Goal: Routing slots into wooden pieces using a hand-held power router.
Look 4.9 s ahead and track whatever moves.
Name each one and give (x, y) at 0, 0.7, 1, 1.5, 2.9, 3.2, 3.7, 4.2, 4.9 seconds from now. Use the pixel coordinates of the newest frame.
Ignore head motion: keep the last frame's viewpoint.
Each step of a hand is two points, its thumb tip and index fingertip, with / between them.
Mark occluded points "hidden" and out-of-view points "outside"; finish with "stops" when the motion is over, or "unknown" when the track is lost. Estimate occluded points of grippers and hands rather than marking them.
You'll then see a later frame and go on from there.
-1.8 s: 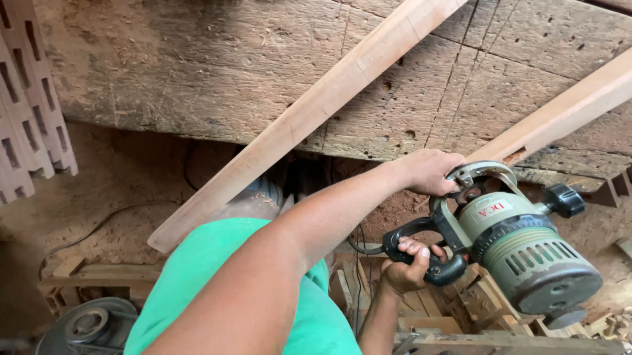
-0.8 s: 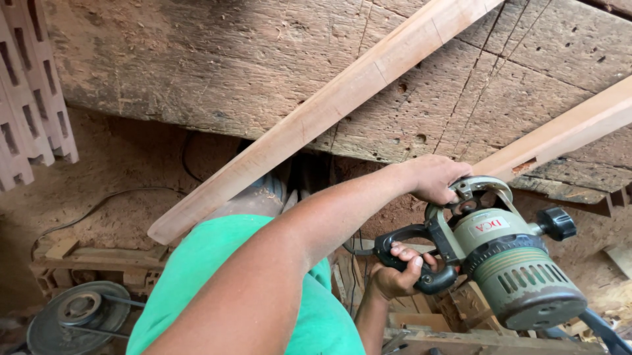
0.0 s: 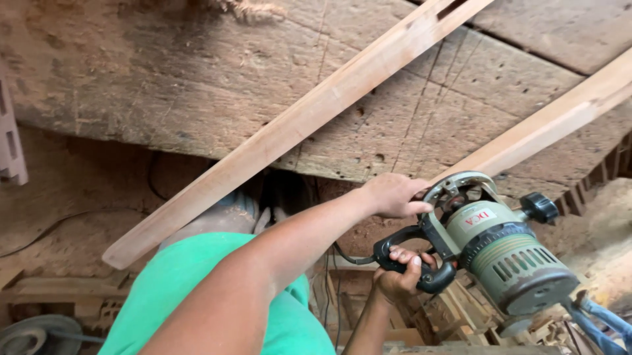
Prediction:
green hand-held power router: (489, 245) (550, 213) (572, 200) (609, 185) outside outside outside (565, 201) outside
bent wooden rail with slots: (563, 116) (618, 86) (618, 84) (622, 81) outside outside outside (616, 84) outside
left hand: (429, 207)/(421, 196) (421, 205)/(430, 192) (420, 207)/(427, 193) (419, 207)/(424, 197) (422, 207)/(427, 197) (422, 205)/(427, 195) (421, 203)/(424, 194) (415, 204)/(426, 192) (417, 206)/(421, 196)
right hand: (419, 260)/(426, 256) (464, 235)/(476, 229) (485, 222)/(497, 218) (516, 209)/(529, 205) (572, 186)/(582, 182) (573, 182)/(583, 179) (546, 193)/(558, 191) (475, 221)/(489, 217) (552, 190)/(564, 186)

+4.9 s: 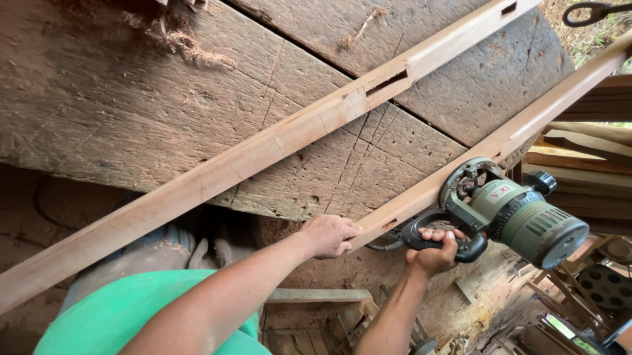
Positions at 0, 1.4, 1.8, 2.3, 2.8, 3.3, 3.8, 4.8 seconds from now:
green hand-held power router: (510, 212) (524, 205) (467, 218) (431, 218) (426, 220) (432, 229) (438, 246) (435, 248)
bent wooden rail with slots: (498, 146) (510, 140) (497, 154) (488, 157) (465, 140) (337, 148) (348, 177) (425, 151)
left hand: (350, 247)/(353, 237) (356, 243)/(361, 231) (342, 232)/(353, 214) (349, 241)/(363, 204) (316, 213)/(333, 185) (153, 256)/(167, 230) (249, 238)/(253, 212) (270, 259)/(250, 230)
right hand: (452, 234)/(460, 231) (463, 227)/(473, 223) (414, 244)/(421, 240) (397, 260)/(402, 250) (389, 255)/(396, 249) (396, 263)/(402, 257) (402, 279)/(406, 273) (397, 279)/(401, 272)

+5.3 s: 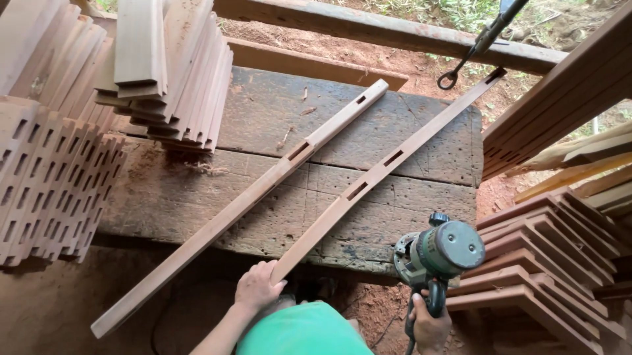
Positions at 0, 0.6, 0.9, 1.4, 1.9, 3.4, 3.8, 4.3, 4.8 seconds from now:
green hand-held power router: (437, 254) (437, 255) (435, 254) (426, 250) (377, 260) (334, 259) (324, 273) (311, 289) (303, 293)
bent wooden rail with slots: (373, 177) (373, 175) (379, 179) (383, 179) (389, 180) (355, 165) (347, 168) (329, 175) (322, 183)
left hand: (282, 283)/(276, 262) (277, 294)/(272, 274) (280, 295)/(276, 285) (286, 297)/(285, 275) (294, 312)/(297, 292) (294, 270)/(303, 274) (294, 270)/(302, 274) (285, 274)/(287, 283) (284, 283)/(288, 283)
right hand: (419, 298)/(421, 294) (416, 298)/(419, 292) (416, 298)/(419, 294) (407, 305)/(414, 294) (352, 313)/(357, 306) (299, 296)/(306, 292) (286, 309)/(294, 304) (269, 328)/(277, 319) (266, 336)/(271, 325)

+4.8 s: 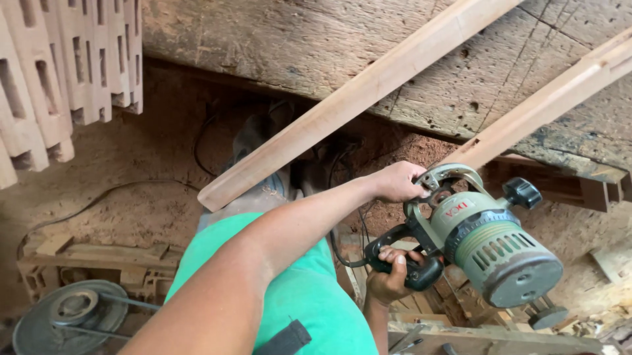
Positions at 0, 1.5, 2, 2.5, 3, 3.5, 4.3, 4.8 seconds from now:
green hand-held power router: (476, 235) (486, 230) (500, 211) (517, 193) (563, 163) (606, 138) outside outside
bent wooden rail with slots: (588, 77) (564, 83) (626, 33) (626, 38) outside outside outside outside
left hand: (422, 195)/(423, 195) (423, 192)/(424, 196) (411, 199)/(418, 183) (413, 193)/(428, 164) (417, 192)/(434, 167) (426, 196)/(437, 166) (430, 193)/(443, 162) (431, 194)/(444, 163)
right hand: (402, 259)/(414, 251) (415, 256)/(421, 251) (427, 240)/(435, 235) (443, 223)/(453, 218) (485, 197)/(498, 191) (525, 176)/(538, 171) (562, 159)/(574, 154) (572, 156)/(583, 152)

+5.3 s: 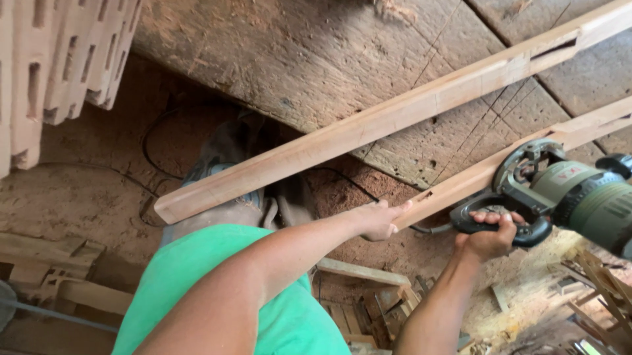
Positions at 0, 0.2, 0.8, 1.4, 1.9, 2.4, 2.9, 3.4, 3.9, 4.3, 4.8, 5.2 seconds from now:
green hand-held power router: (575, 195) (574, 195) (484, 231) (488, 220) (472, 228) (478, 235) (480, 243) (503, 220) (513, 207) (516, 195) (520, 189) (517, 187)
bent wooden rail with slots: (578, 130) (582, 128) (579, 143) (556, 147) (510, 150) (503, 171) (477, 168) (483, 168) (484, 156) (488, 149) (480, 141) (477, 140)
left hand: (398, 230)/(412, 203) (399, 229)/(413, 201) (383, 228)/(379, 213) (369, 212)/(384, 184) (318, 205)/(333, 181) (443, 200)/(462, 155) (430, 183)/(449, 155) (435, 185)/(449, 157) (461, 178)/(436, 154) (451, 164)/(441, 149) (450, 160)/(438, 148) (448, 157)/(436, 148)
right hand: (510, 215)/(518, 214) (510, 217)/(518, 215) (425, 251)/(433, 248) (443, 256)/(449, 246) (430, 258)/(436, 251) (435, 265)/(439, 258) (436, 270)/(447, 263) (451, 255)/(459, 247) (450, 236)/(459, 236) (449, 227)/(457, 224) (445, 219)/(455, 214) (440, 214)/(452, 209)

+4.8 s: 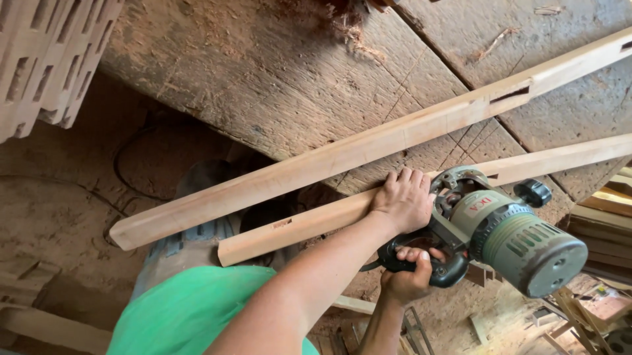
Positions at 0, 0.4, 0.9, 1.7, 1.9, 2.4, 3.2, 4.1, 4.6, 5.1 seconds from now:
green hand-held power router: (496, 229) (493, 226) (494, 229) (507, 222) (515, 220) (532, 215) (550, 211) (601, 204) outside outside
bent wooden rail with slots: (459, 178) (457, 177) (459, 178) (458, 178) (456, 179) (451, 179) (444, 185) (455, 187) (459, 189) (459, 192)
left hand: (431, 195)/(420, 183) (429, 192)/(418, 183) (428, 193)/(419, 183) (423, 198)/(417, 181) (425, 198)/(418, 181) (418, 202)/(416, 183) (412, 205)/(414, 182) (422, 204)/(424, 178) stops
right hand: (425, 255)/(436, 250) (421, 250)/(433, 244) (419, 248)/(431, 243) (441, 236)/(449, 234) (450, 235)/(457, 233) (471, 232)/(477, 234) (493, 226)/(500, 229) (544, 216)/(546, 217) (575, 215)/(578, 215) (598, 213)/(598, 213)

